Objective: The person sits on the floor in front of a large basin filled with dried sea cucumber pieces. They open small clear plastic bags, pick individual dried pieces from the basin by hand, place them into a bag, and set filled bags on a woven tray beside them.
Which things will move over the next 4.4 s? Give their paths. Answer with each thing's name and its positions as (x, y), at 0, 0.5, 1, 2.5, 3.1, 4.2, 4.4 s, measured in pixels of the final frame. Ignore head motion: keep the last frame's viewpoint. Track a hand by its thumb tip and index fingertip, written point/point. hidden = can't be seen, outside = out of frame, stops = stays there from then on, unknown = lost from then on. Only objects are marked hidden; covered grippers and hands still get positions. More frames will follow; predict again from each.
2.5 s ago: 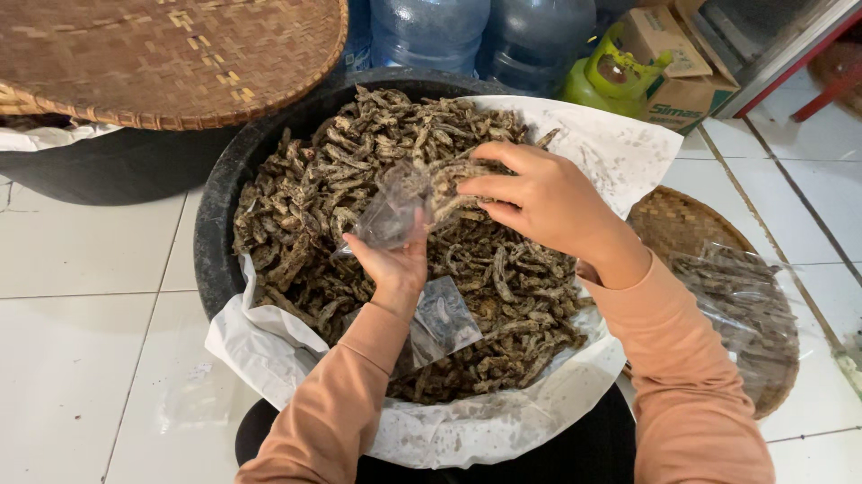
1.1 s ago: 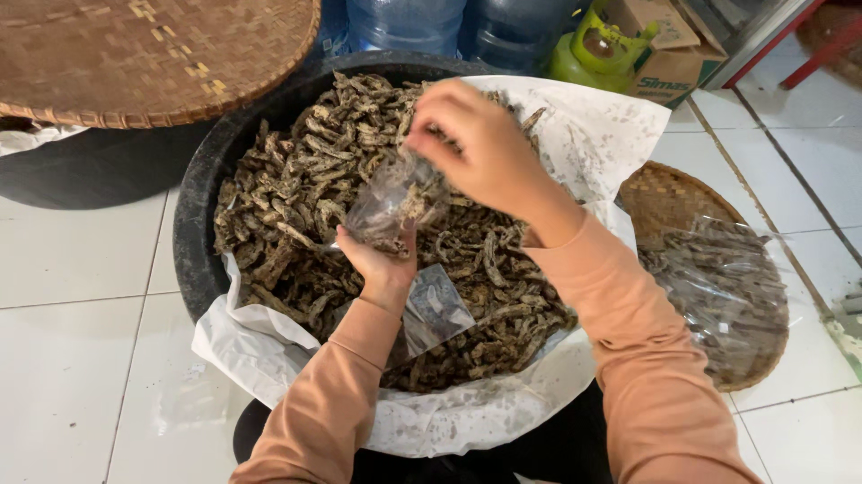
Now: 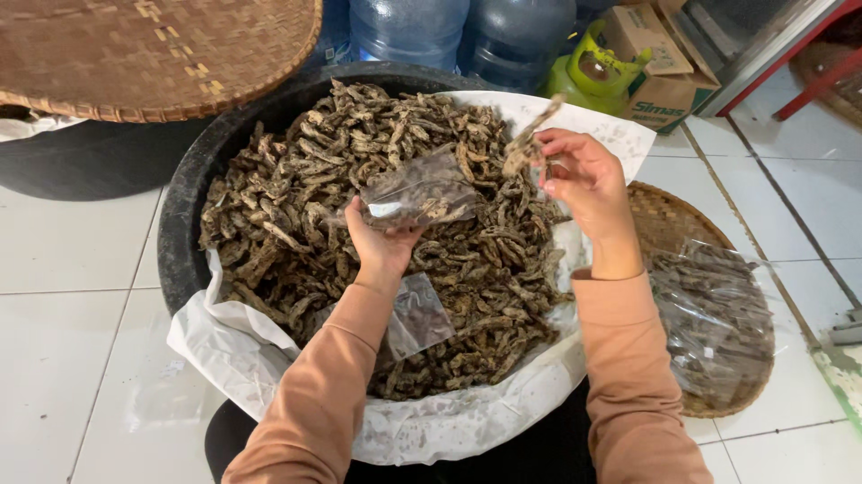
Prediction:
small clear plastic bag: (418, 192) (413, 204) (376, 195) (371, 197) (389, 198) (387, 194) (395, 194)
handful of dried sea cucumber pieces: (528, 141) (457, 195) hidden hidden hidden hidden hidden
left hand: (356, 198)/(386, 194) (358, 208)/(393, 190) (303, 190)/(339, 177) (310, 187)/(341, 174) (340, 182)/(362, 177) (321, 199)/(343, 191) (332, 202)/(348, 194)
right hand: (547, 187)/(550, 157) (474, 210)/(454, 193) (446, 222)/(428, 225) (428, 218)/(417, 207) (413, 234)/(402, 229) (428, 271)/(425, 220) (447, 238)/(444, 211)

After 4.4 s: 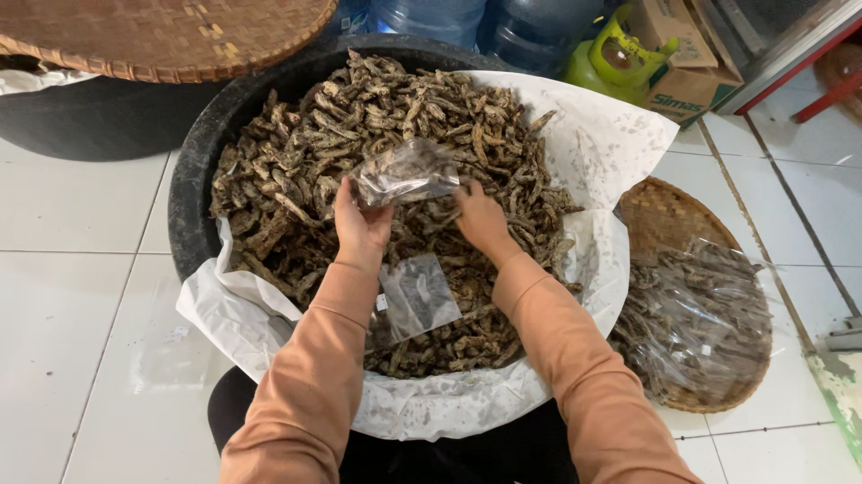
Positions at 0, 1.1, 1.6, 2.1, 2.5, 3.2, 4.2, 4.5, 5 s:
small clear plastic bag: (407, 173) (426, 171) (398, 169) (457, 169) (680, 204) (725, 267) hidden hidden hidden
small clear plastic bag: (409, 300) (409, 300) (409, 300) (409, 300) (409, 300) (374, 308) (446, 191) (388, 179) (398, 189)
handful of dried sea cucumber pieces: (455, 198) (471, 138) hidden hidden hidden hidden hidden hidden hidden
left hand: (342, 178)/(359, 170) (373, 191)/(397, 176) (337, 156)/(370, 145) (434, 153)/(458, 155) (545, 269)/(549, 230) (401, 295)/(400, 273) (449, 195)/(411, 172) (443, 206)/(406, 198) (461, 246)/(431, 227)
right hand: (456, 221)/(454, 194) (464, 162)/(462, 116) (455, 207)/(431, 197) (498, 208)/(484, 158) (697, 231)/(721, 183) (696, 261)/(721, 247) (495, 184)/(492, 171) (445, 214)/(445, 203) (439, 236)/(424, 207)

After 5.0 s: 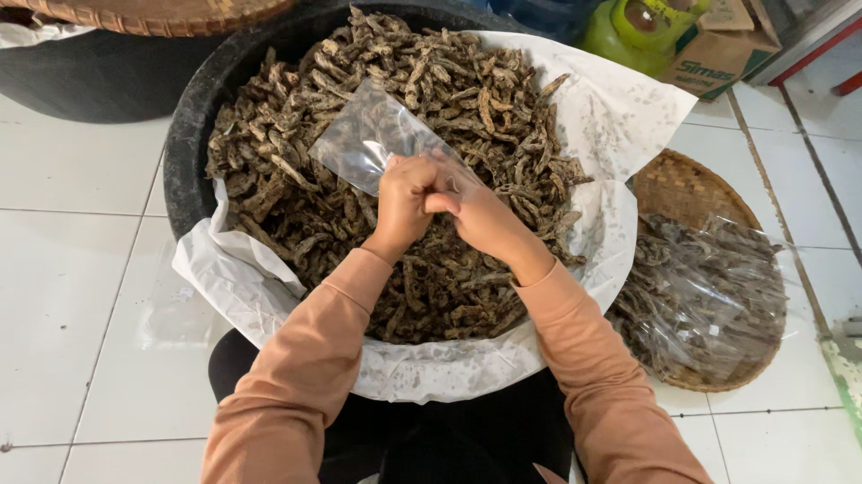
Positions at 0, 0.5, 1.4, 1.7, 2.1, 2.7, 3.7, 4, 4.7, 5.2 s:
small clear plastic bag: (388, 145) (459, 130) (377, 146) (376, 143) (384, 133) (389, 135) (365, 115) (379, 120) (382, 138) (371, 123)
handful of dried sea cucumber pieces: hidden hidden hidden hidden (510, 170) (427, 80) hidden hidden hidden hidden
left hand: (459, 212)/(431, 193) (449, 178)/(450, 142) (310, 129)/(335, 138) (312, 130)/(352, 137) (319, 134)/(343, 148) (346, 155)/(384, 140) (307, 136)/(355, 125) (317, 139)/(363, 127) (330, 161)/(371, 156) (320, 151)/(354, 127)
right hand: (439, 202)/(424, 171) (436, 171)/(429, 124) (400, 327)/(361, 332) (389, 317)/(358, 323) (496, 191)/(480, 159) (425, 115)/(403, 51) (386, 268)/(365, 245) (411, 256)/(386, 239) (415, 75)/(434, 54) (483, 62)/(489, 35)

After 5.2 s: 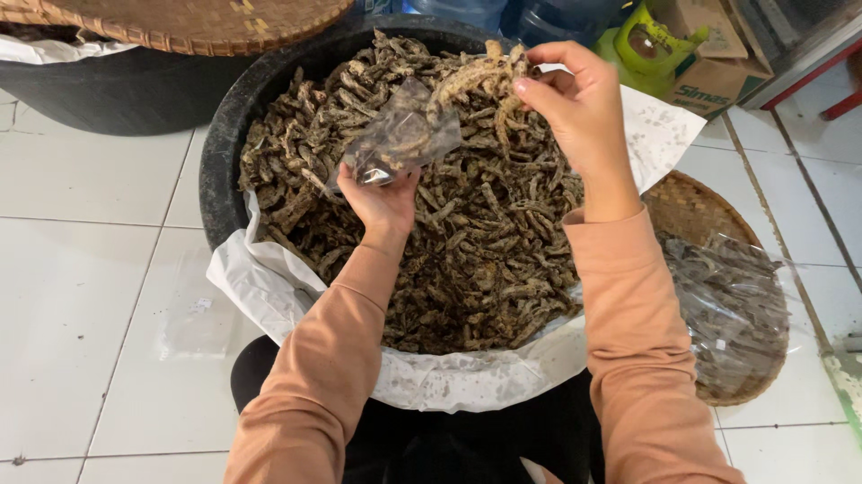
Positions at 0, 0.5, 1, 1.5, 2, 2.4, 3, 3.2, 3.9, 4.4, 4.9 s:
small clear plastic bag: (400, 140) (424, 151) (389, 153) (377, 131) (377, 130) (377, 140) (330, 140) (340, 139) (383, 155) (395, 158) (408, 156)
handful of dried sea cucumber pieces: (485, 81) (455, 117) (392, 155) hidden hidden hidden hidden hidden hidden hidden hidden
dried sea cucumber piece: hidden hidden hidden hidden hidden hidden hidden (423, 201) (422, 148) (431, 144) hidden
left hand: (343, 166)/(375, 143) (352, 160)/(395, 141) (324, 140)/(368, 132) (329, 130)/(348, 119) (360, 129)/(380, 122) (341, 127)/(358, 120) (297, 131)/(318, 121) (281, 137)/(315, 123) (331, 160)/(358, 135) (348, 155)/(374, 137) (354, 142)/(386, 133)
right hand: (513, 86)/(519, 62) (477, 120)/(475, 97) (433, 190)/(420, 182) (424, 179)/(434, 165) (383, 186)/(373, 126) (406, 158)/(387, 129) (406, 235)/(403, 196) (428, 210)/(422, 198) (420, 169)/(415, 164) (442, 156)/(443, 146) (450, 156)/(436, 143)

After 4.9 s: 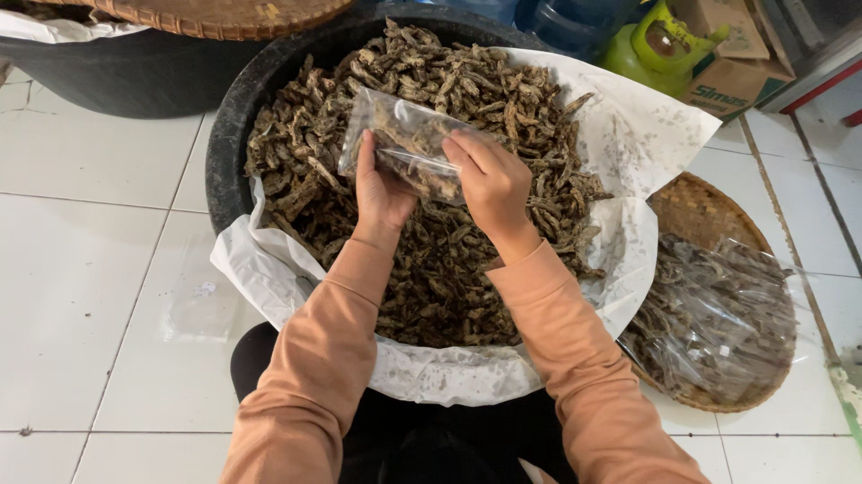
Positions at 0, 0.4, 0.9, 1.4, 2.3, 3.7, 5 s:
small clear plastic bag: (415, 148) (409, 149) (387, 134) (424, 151) (393, 144) (686, 281) hidden
small clear plastic bag: (201, 301) (201, 301) (201, 301) (201, 301) (201, 301) hidden (178, 201)
left hand: (362, 132)/(394, 124) (353, 143)/(387, 132) (322, 139)/(354, 121) (377, 140)/(412, 131) (341, 144)/(371, 126) (203, 286)/(130, 278) (168, 215)/(152, 219)
right hand: (457, 149)/(443, 136) (462, 157)/(439, 153) (453, 175)/(445, 167) (459, 162)/(455, 142) (509, 143)/(519, 135) (676, 311)/(696, 281) (523, 162)/(531, 125)

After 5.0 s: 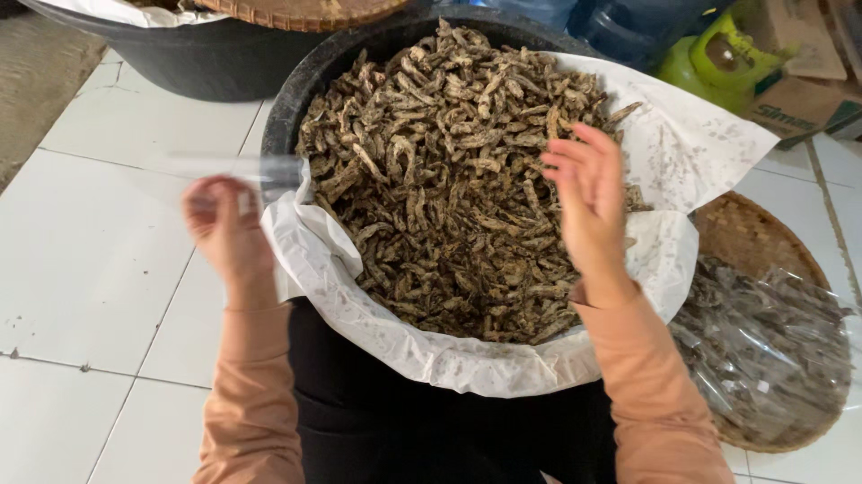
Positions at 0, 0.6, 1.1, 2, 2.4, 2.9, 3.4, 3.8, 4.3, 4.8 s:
small clear plastic bag: (236, 175) (538, 192) (494, 167) (587, 155) (465, 181) (459, 146) (477, 167) (478, 169) (486, 172) (495, 174)
handful of dried sea cucumber pieces: hidden hidden hidden hidden hidden hidden hidden (560, 243) (629, 141) (598, 169)
left hand: (225, 188)/(211, 190) (540, 192)/(542, 147) (443, 140)/(454, 155) (554, 251)/(548, 183) (445, 145)/(446, 112) (367, 130)/(398, 135) (402, 142)/(426, 156) (403, 143)/(432, 157) (409, 155)/(460, 160) (421, 145)/(471, 160)
right hand: (562, 162)/(574, 126) (601, 128)/(641, 111) (566, 139)/(586, 120) (571, 136)/(603, 94) (444, 201)/(446, 155) (567, 178)/(607, 175) (536, 256)/(557, 204) (548, 257)/(552, 214) (624, 162)/(666, 136) (622, 172)/(637, 150)

